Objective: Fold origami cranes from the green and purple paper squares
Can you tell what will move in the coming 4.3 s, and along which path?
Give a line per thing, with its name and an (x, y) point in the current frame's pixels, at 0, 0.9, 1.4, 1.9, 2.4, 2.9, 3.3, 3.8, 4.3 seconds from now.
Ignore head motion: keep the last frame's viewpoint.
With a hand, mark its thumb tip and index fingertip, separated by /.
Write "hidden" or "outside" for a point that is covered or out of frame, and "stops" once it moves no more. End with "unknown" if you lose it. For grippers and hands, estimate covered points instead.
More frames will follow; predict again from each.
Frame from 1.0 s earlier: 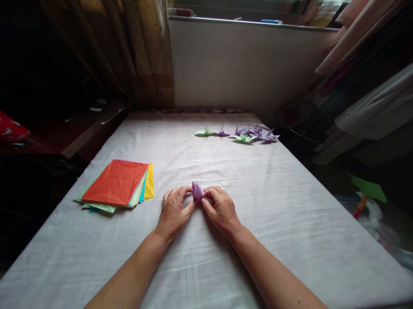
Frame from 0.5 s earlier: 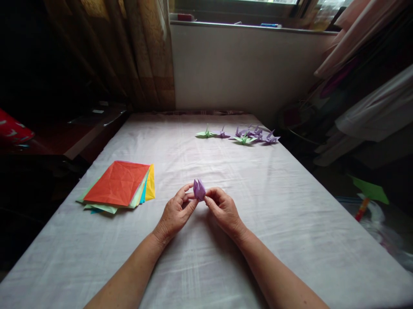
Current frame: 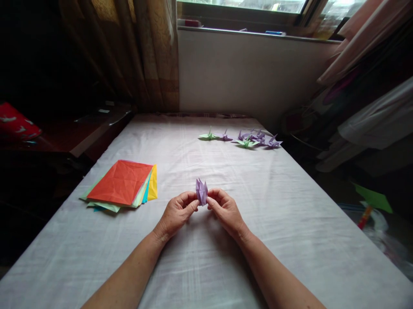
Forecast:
purple origami crane: (202, 193) (203, 197) (201, 196) (199, 199) (198, 201) (199, 202) (201, 196) (202, 196) (205, 205)
left hand: (203, 201)/(204, 198) (203, 200)/(200, 201) (202, 199)/(202, 200) (201, 200)/(196, 196) (203, 203)/(200, 201) (200, 204)/(198, 203) (200, 202)/(197, 196) (206, 205)/(204, 206) (203, 211)/(200, 211)
right hand: (205, 196)/(206, 195) (202, 205)/(196, 196) (205, 202)/(199, 198) (208, 204)/(198, 198) (207, 204)/(201, 204) (206, 205)/(202, 205) (207, 203)/(204, 196) (204, 203)/(202, 203) (208, 198)/(208, 202)

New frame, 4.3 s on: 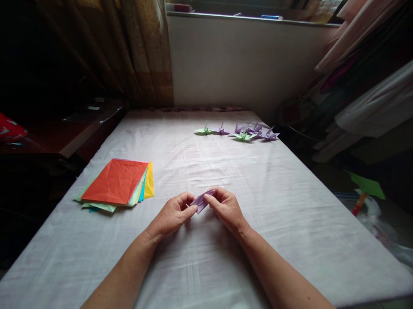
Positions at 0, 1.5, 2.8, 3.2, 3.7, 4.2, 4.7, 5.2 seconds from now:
left hand: (199, 208)/(197, 208) (199, 230)/(203, 207) (201, 226)/(200, 209) (191, 210)/(193, 200) (192, 210)/(194, 199) (192, 208)/(195, 199) (193, 198)/(192, 199) (191, 196)/(190, 200)
right hand: (204, 195)/(204, 198) (207, 200)/(207, 187) (205, 201)/(200, 191) (203, 219)/(197, 216) (201, 204)/(196, 204) (200, 198)/(197, 200) (199, 195)/(197, 195) (200, 195)/(199, 190)

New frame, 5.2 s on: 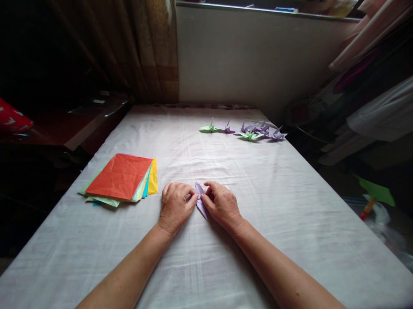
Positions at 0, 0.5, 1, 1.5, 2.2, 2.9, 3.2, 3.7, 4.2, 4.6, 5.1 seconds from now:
purple origami crane: (201, 199) (200, 202) (202, 206) (202, 201) (199, 202) (200, 203) (190, 198) stops
left hand: (196, 194)/(195, 198) (197, 195)/(196, 196) (198, 198)/(196, 197) (197, 198)/(197, 197) (201, 200)/(199, 200) (192, 201)/(196, 194) (185, 202)/(192, 200) (187, 203)/(192, 198) (185, 196)/(188, 196) (185, 196)/(184, 194) (186, 197)/(191, 193)
right hand: (204, 194)/(203, 188) (202, 194)/(203, 196) (205, 193)/(203, 196) (212, 197)/(204, 195) (206, 203)/(200, 185) (203, 198)/(204, 183) (192, 192)/(190, 187) (198, 202)/(188, 196) (194, 195)/(191, 198) (193, 192)/(194, 196) (192, 191)/(194, 192)

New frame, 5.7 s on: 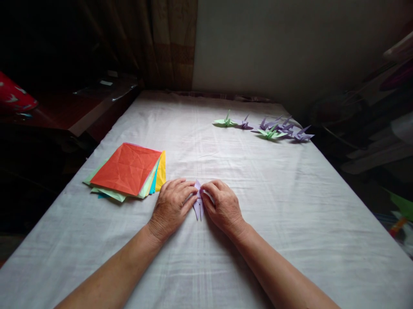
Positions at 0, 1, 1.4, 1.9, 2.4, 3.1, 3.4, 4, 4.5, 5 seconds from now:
purple origami crane: (199, 200) (198, 198) (198, 197) (203, 192) (204, 186) (202, 199) (203, 203) (201, 202) (200, 201) (201, 199)
left hand: (195, 195)/(198, 191) (192, 194)/(194, 189) (189, 194)/(193, 187) (190, 193)/(198, 186) (197, 197)/(199, 189) (198, 196)/(200, 197) (198, 196)/(201, 197) (198, 198)/(200, 200) (198, 196)/(196, 193) (201, 204)/(201, 203)
right hand: (204, 192)/(201, 191) (204, 193)/(202, 194) (204, 193)/(201, 184) (207, 190)/(204, 190) (210, 188)/(205, 189) (214, 190)/(208, 180) (209, 198)/(205, 199) (210, 196)/(202, 195) (205, 204)/(201, 204) (206, 200)/(200, 201)

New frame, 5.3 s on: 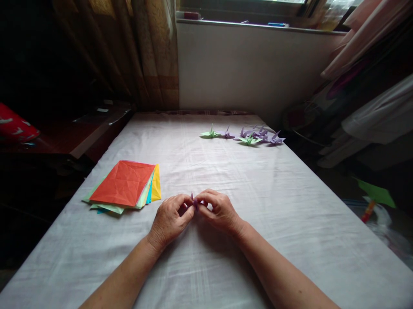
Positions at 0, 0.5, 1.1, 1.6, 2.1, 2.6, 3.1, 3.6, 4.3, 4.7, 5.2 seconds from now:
purple origami crane: (193, 203) (195, 201) (193, 212) (192, 212) (191, 213) (189, 210) (188, 208) (187, 211) (190, 213) (189, 212) (196, 197)
left hand: (192, 207)/(193, 207) (192, 205)/(195, 202) (194, 207)/(195, 204) (196, 206)/(195, 209) (196, 206)/(195, 210) (193, 202)/(193, 204) (195, 202)/(193, 203) (193, 203)/(189, 207) (194, 204)/(193, 207) (193, 204)/(192, 206) (186, 197)/(184, 192)
right hand: (200, 204)/(194, 204) (202, 204)/(197, 206) (201, 204)/(196, 205) (199, 203)/(195, 204) (198, 204)/(196, 208) (199, 203)/(193, 204) (198, 203)/(195, 203) (195, 205)/(195, 212) (198, 205)/(198, 212) (193, 210)/(193, 200) (201, 198)/(199, 186)

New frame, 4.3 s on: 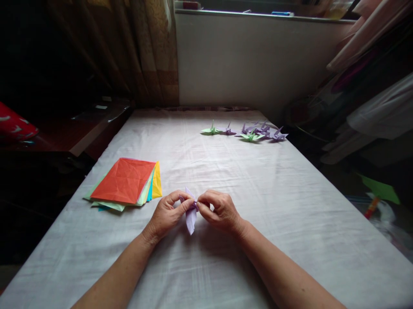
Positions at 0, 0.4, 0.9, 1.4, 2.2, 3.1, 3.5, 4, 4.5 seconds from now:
purple origami crane: (191, 210) (190, 209) (197, 194) (193, 196) (196, 198) (194, 198) (195, 210) (199, 199) (199, 197)
left hand: (195, 201)/(194, 204) (194, 201)/(193, 203) (187, 195)/(184, 189) (193, 197)/(193, 201) (192, 196)/(187, 203) (188, 194)/(186, 193) (191, 202)/(193, 198) (194, 200)/(195, 198) (189, 198)/(188, 201)
right hand: (199, 202)/(199, 209) (194, 208)/(193, 197) (202, 195)/(200, 183) (196, 199)/(198, 181) (205, 187)/(205, 195) (206, 193)/(201, 189) (199, 205)/(195, 206) (201, 195)/(199, 195) (205, 191)/(203, 191)

